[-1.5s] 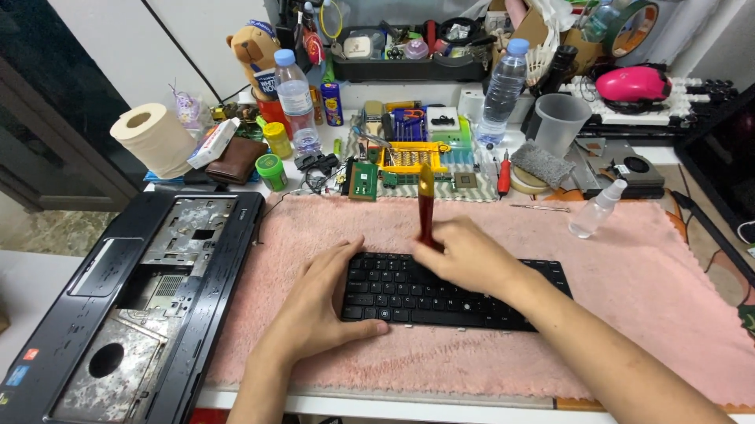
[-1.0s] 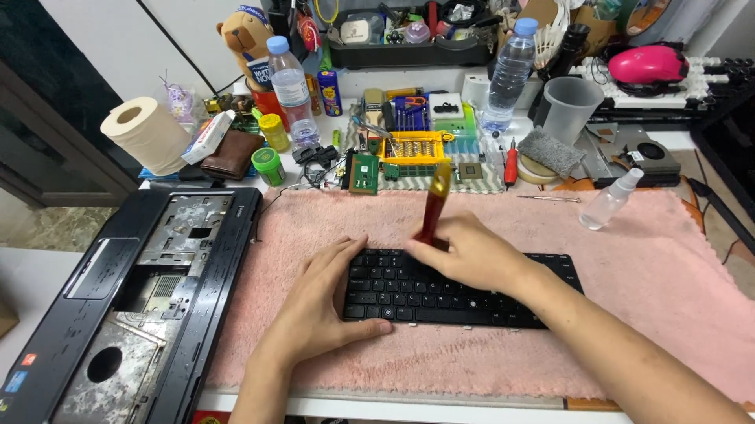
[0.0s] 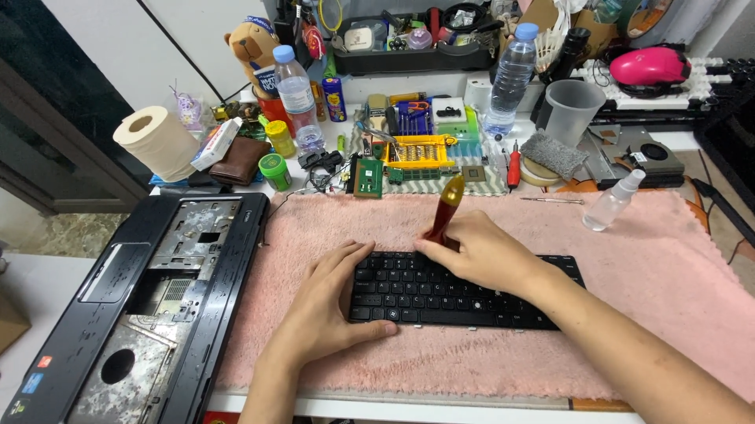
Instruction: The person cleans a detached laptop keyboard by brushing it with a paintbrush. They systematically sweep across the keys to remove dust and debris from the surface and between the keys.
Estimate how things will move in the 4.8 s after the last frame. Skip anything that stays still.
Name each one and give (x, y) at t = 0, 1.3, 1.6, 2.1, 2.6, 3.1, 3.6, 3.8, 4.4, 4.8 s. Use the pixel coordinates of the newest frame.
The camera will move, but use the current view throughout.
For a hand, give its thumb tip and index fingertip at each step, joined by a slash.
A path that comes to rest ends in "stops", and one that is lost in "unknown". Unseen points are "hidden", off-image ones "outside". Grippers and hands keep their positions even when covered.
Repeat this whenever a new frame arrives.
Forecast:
paintbrush with red and gold handle: (445, 219) (445, 219) (460, 232) (474, 222) (502, 212) (538, 237) (546, 245) (563, 229) (585, 229) (600, 235)
left hand: (396, 333)/(373, 245) (397, 332)/(378, 246) (395, 332)/(377, 247) (396, 332)/(377, 246) (393, 334)/(377, 246) (386, 341)/(373, 248) (386, 345)/(371, 248) (388, 344)/(373, 249) (350, 270)/(370, 253) (392, 325)/(372, 249)
right hand: (419, 244)/(425, 258) (425, 241)/(433, 248) (435, 249)/(436, 253) (453, 244)/(457, 252) (475, 242)/(479, 253) (510, 258)/(501, 260) (513, 263)/(500, 264) (522, 252)/(512, 254) (556, 245)/(546, 252) (561, 251)/(551, 255)

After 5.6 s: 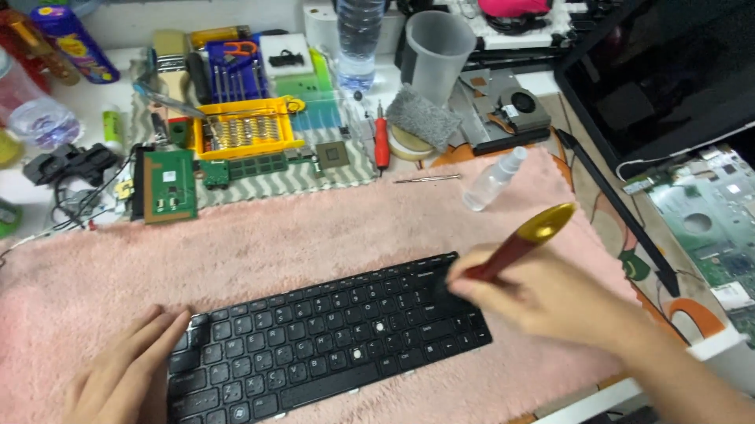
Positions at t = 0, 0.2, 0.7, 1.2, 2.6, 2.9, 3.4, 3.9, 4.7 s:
paintbrush with red and gold handle: (505, 256) (491, 254) (497, 253) (458, 285) (409, 278) (390, 296) (342, 315) (299, 304) (247, 291)
left hand: (170, 385)/(194, 316) (164, 363)/(190, 315) (152, 348)/(189, 312) (151, 350)/(188, 308) outside/(184, 308) outside/(184, 308) outside/(177, 308) outside/(166, 314) outside/(145, 314)
right hand: (460, 285)/(449, 290) (446, 283)/(434, 280) (458, 281)/(457, 289) (431, 295)/(422, 295) (369, 312)/(380, 318) (339, 329)/(340, 331) (296, 333)/(289, 324) (268, 345)/(276, 333) (218, 345)/(231, 345)

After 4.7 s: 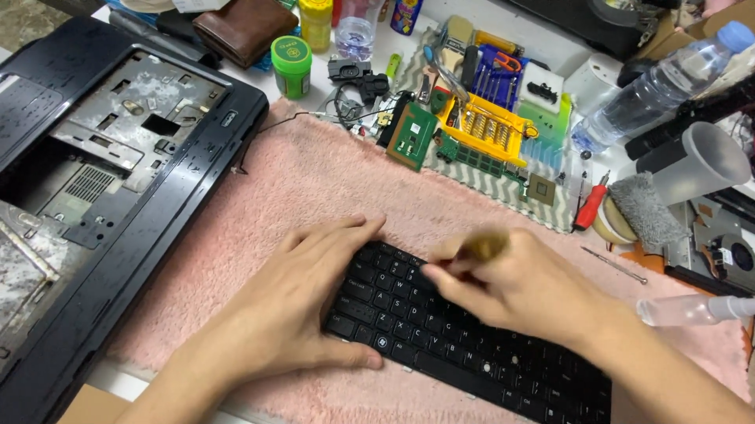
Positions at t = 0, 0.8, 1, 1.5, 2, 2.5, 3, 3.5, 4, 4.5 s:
paintbrush with red and gold handle: (467, 260) (406, 255) (386, 236) (401, 235) (398, 246) (400, 275) (374, 267) (398, 283) (462, 307) (503, 319)
left hand: (380, 375)/(379, 224) (371, 376)/(360, 206) (373, 376)/(359, 204) (372, 376)/(358, 202) (371, 377)/(356, 209) (370, 379)/(357, 208) (372, 376)/(363, 215) (372, 376)/(365, 211) (374, 375)/(368, 217) (372, 375)/(370, 218)
right hand: (422, 286)/(420, 291) (361, 274)/(358, 268) (349, 268)/(350, 257) (356, 271)/(350, 258) (354, 281)/(355, 278) (365, 304)/(374, 301) (363, 297)/(395, 300) (385, 305)/(415, 311) (424, 321)/(429, 321) (459, 336)/(458, 339)

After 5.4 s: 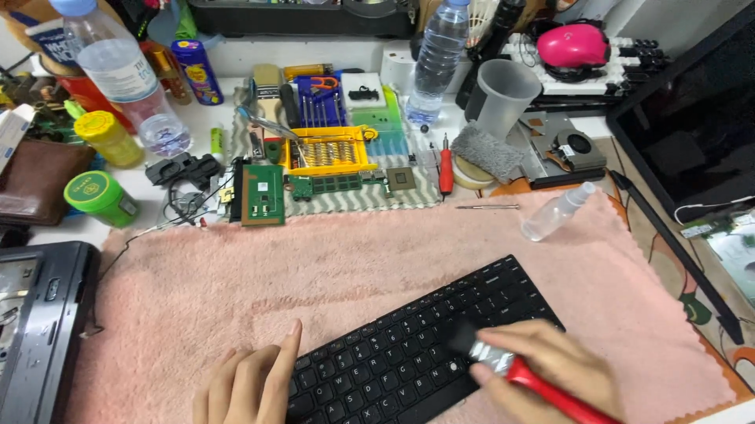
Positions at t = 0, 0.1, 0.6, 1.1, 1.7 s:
paintbrush with red and gold handle: (531, 380) (486, 401) (493, 414) (594, 368) (603, 369)
black laptop keyboard: (420, 353) (418, 351) (421, 345) (444, 326) (444, 326)
left hand: (265, 377)/(294, 324) (260, 372)/(294, 327) (282, 361)/(293, 336) (283, 383)/(296, 347) (299, 368)/(310, 340)
right hand: (472, 375)/(470, 340) (431, 394)/(430, 366) (453, 391)/(442, 371) (514, 333)/(511, 317) (519, 332)/(513, 322)

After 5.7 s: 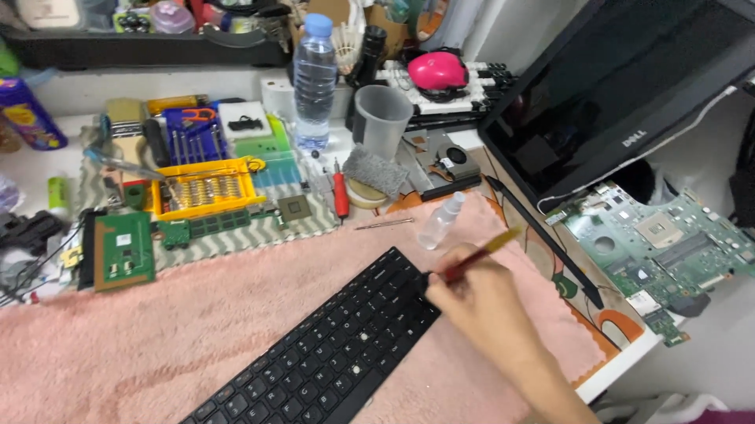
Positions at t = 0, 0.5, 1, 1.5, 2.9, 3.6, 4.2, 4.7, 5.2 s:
paintbrush with red and gold handle: (465, 264) (468, 270) (446, 306) (418, 341) outside outside outside outside outside
right hand: (429, 287)/(428, 287) (423, 313)/(424, 310) (400, 339)/(400, 337) (368, 363)/(371, 366) outside outside outside outside outside

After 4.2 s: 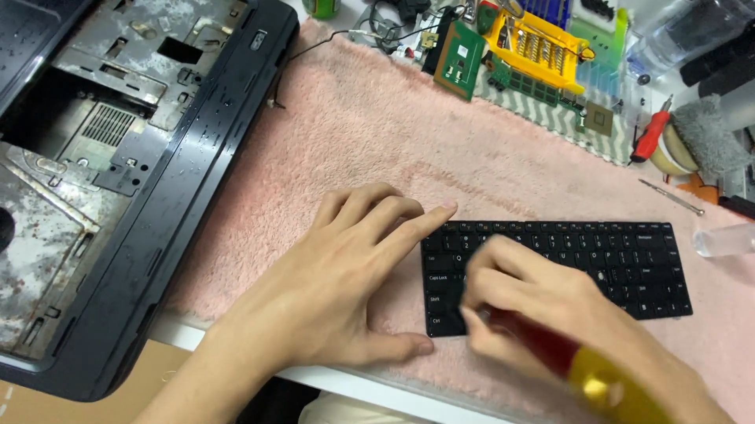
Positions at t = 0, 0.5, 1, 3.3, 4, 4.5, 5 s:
paintbrush with red and gold handle: (547, 346) (563, 388) (622, 346) outside (492, 229) (544, 270) (483, 191)
left hand: (428, 353)/(450, 214) (431, 372)/(449, 216) (435, 341)/(454, 211) (382, 203)/(407, 199) (444, 353)/(442, 201) (435, 388)/(448, 215) (438, 391)/(433, 204)
right hand: (470, 307)/(479, 316) (458, 362)/(456, 366) (512, 303)/(515, 311) (725, 301)/(721, 293) (442, 229)/(447, 257) (473, 278)/(474, 312) (429, 210)/(452, 254)

